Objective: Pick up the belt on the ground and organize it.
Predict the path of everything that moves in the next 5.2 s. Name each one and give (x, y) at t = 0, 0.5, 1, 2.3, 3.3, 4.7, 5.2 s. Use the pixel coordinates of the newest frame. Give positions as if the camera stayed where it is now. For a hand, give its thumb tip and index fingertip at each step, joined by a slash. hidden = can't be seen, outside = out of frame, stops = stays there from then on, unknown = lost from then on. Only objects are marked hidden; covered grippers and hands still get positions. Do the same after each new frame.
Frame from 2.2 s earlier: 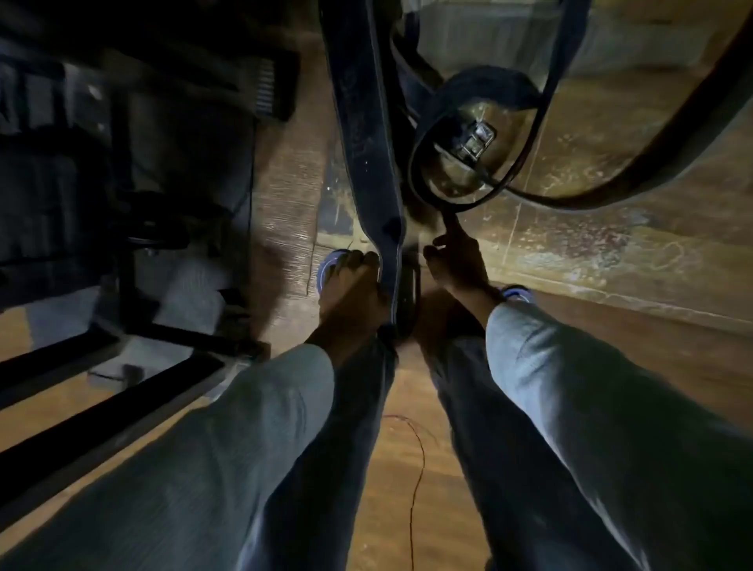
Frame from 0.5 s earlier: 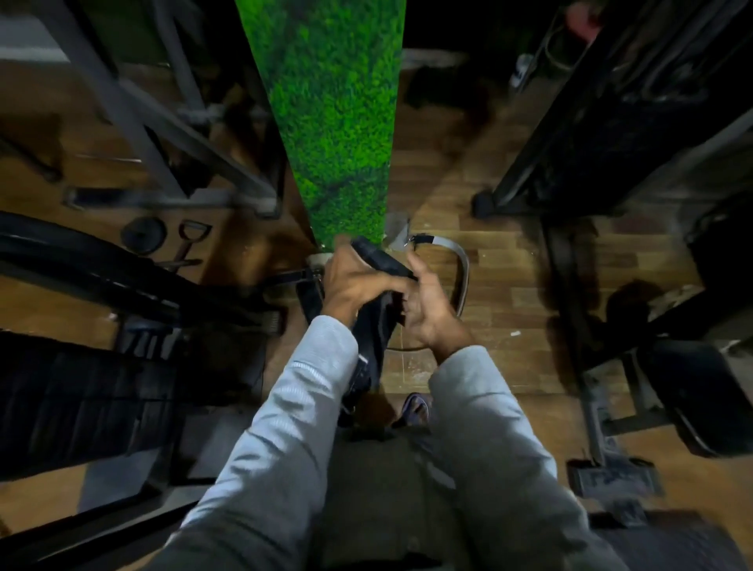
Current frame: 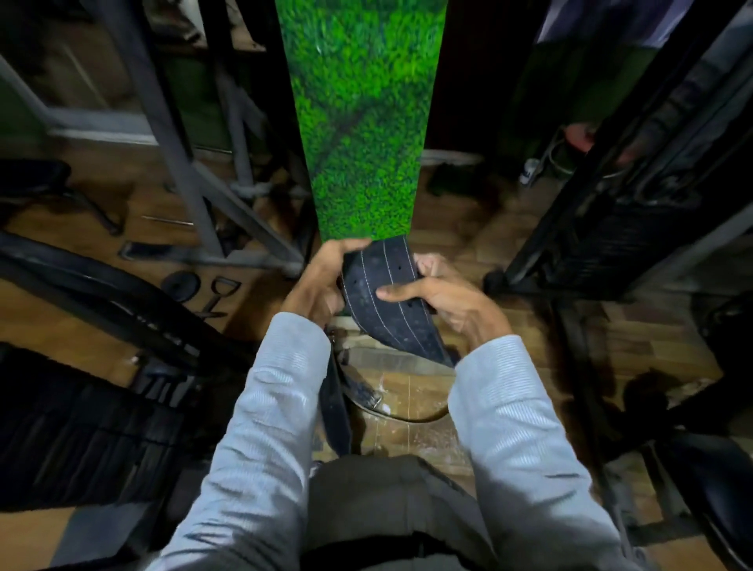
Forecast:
wide black USI lifting belt: (391, 297) (426, 221) (396, 245) (418, 329) (324, 315) (380, 229) (479, 105)
left hand: (374, 239)/(391, 249) (416, 267)/(425, 256) (392, 214)/(397, 203) (402, 208)/(406, 229) (366, 215)/(363, 185) (406, 77)/(401, 46) outside
right hand: (383, 303)/(377, 283) (445, 175)/(417, 176) (412, 247)/(401, 257) (442, 193)/(466, 147) (473, 61)/(416, 127) outside outside

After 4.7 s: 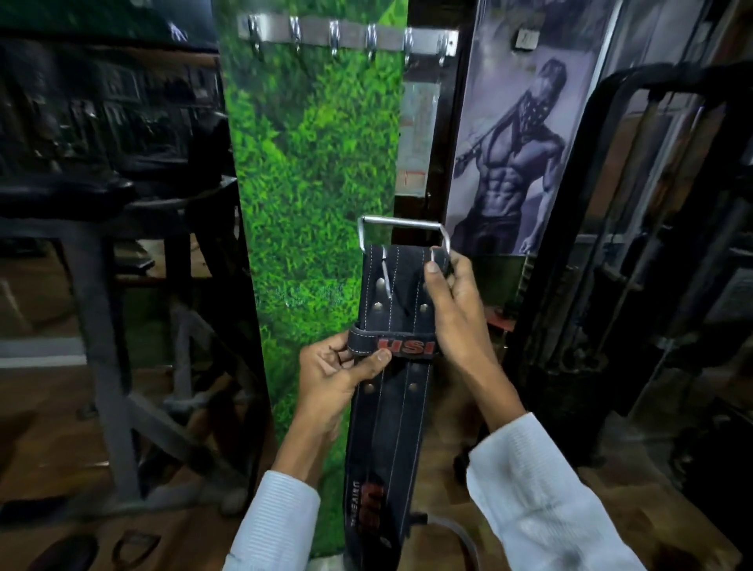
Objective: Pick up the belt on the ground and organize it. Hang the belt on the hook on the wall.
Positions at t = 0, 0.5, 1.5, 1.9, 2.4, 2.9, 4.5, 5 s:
wide black USI lifting belt: (376, 500) (444, 342) (421, 292) (419, 316) (400, 312) (413, 307) stops
black Tenstar leather belt: (467, 544) (467, 544) (467, 544) (467, 544) (467, 544) (467, 544) (467, 544) outside
left hand: (387, 362)/(379, 339) (470, 173)/(428, 80) (423, 218)/(416, 205) (415, 311)/(415, 295) (390, 387)/(378, 365) (362, 500)/(360, 484) unknown
right hand: (429, 262)/(427, 252) (489, 120)/(485, 118) (455, 177)/(447, 175) (429, 276)/(429, 279) (410, 357)/(430, 354) (370, 481)/(377, 494) outside outside

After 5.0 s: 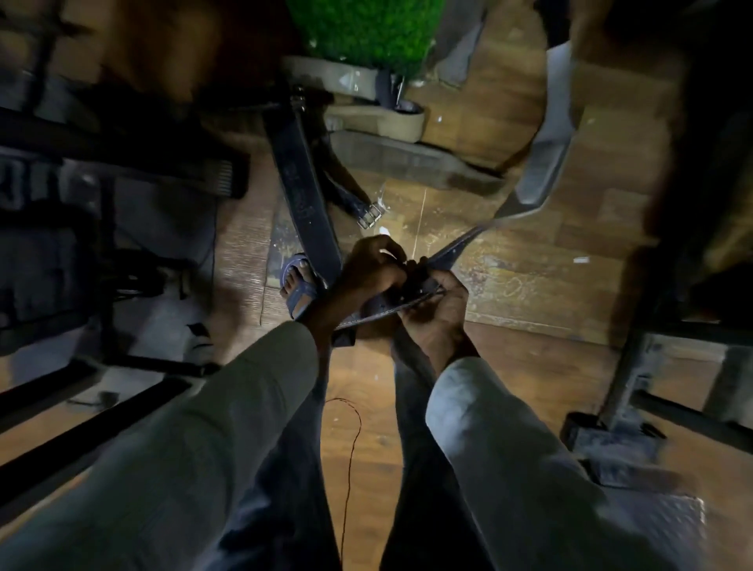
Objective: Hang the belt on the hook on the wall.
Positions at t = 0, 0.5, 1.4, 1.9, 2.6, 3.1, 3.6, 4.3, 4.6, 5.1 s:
black Tenstar leather belt: (535, 182) (453, 256) hidden hidden hidden hidden hidden hidden hidden hidden
left hand: (400, 284)/(407, 271) (514, 351)/(516, 236) unknown
right hand: (425, 271)/(417, 262) (600, 141)/(540, 93) unknown

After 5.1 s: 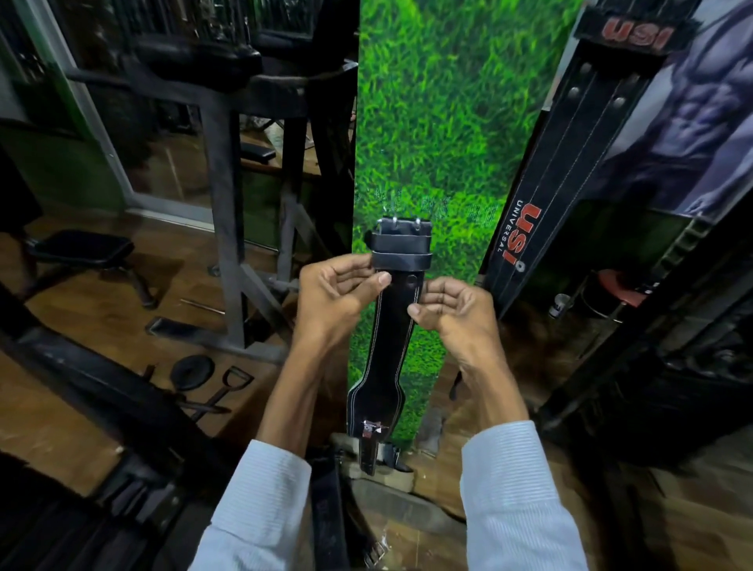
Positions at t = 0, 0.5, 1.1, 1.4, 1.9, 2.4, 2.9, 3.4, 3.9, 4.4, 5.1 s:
wide black USI lifting belt: (525, 235) (525, 235) (525, 235) (525, 235) (525, 235) (525, 235) (525, 235) (553, 198) (534, 239) (545, 240) (539, 238)
black Tenstar leather belt: (375, 418) (377, 441) (370, 430) (366, 437) (381, 435) (419, 316) (471, 235) (490, 215) (483, 226) (491, 235) (486, 264)
left hand: (387, 284)/(378, 263) (395, 315)/(396, 294) (390, 314)/(391, 290) (384, 322)/(381, 295) (387, 209)/(389, 209) outside outside outside outside outside (536, 77)/(537, 58)
right hand: (408, 312)/(419, 293) (434, 241)/(405, 265) (425, 253)/(402, 269) (434, 247)/(417, 262) (435, 215)/(415, 231) outside outside outside outside outside (645, 12)/outside

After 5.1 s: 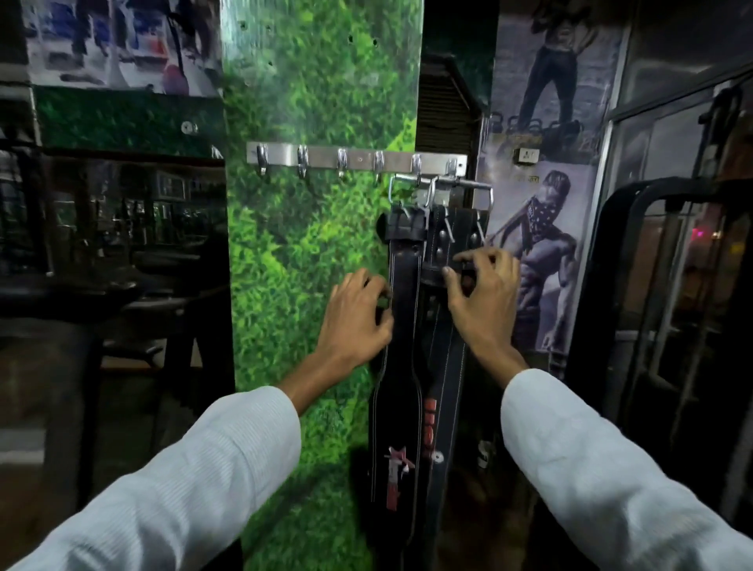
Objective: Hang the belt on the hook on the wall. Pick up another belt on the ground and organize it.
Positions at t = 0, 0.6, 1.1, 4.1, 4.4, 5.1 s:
left hand: (388, 312)/(384, 298) outside outside unknown
right hand: (448, 269)/(460, 260) outside outside outside outside outside

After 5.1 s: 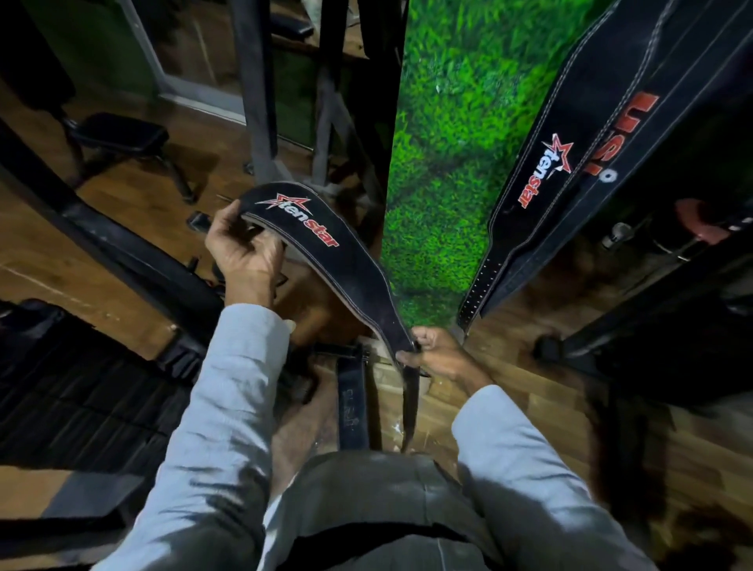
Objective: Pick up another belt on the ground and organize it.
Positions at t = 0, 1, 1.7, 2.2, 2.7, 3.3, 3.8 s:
worn black Tenstar belt: (312, 230) (356, 322) (371, 339) (349, 331) (349, 334) (353, 345) (382, 299)
left hand: (250, 202)/(254, 198) (335, 221)/(368, 243) (360, 257)/(358, 270) (364, 207)/(363, 196) (365, 213)/(367, 198) (385, 219)/(386, 206) (441, 102)/(402, 68)
right hand: (403, 365)/(399, 351) (347, 232)/(344, 224) (370, 190)/(366, 217) (419, 186)/(414, 165) (435, 96)/(369, 153) (384, 158)/(400, 203) (477, 18)/(472, 22)

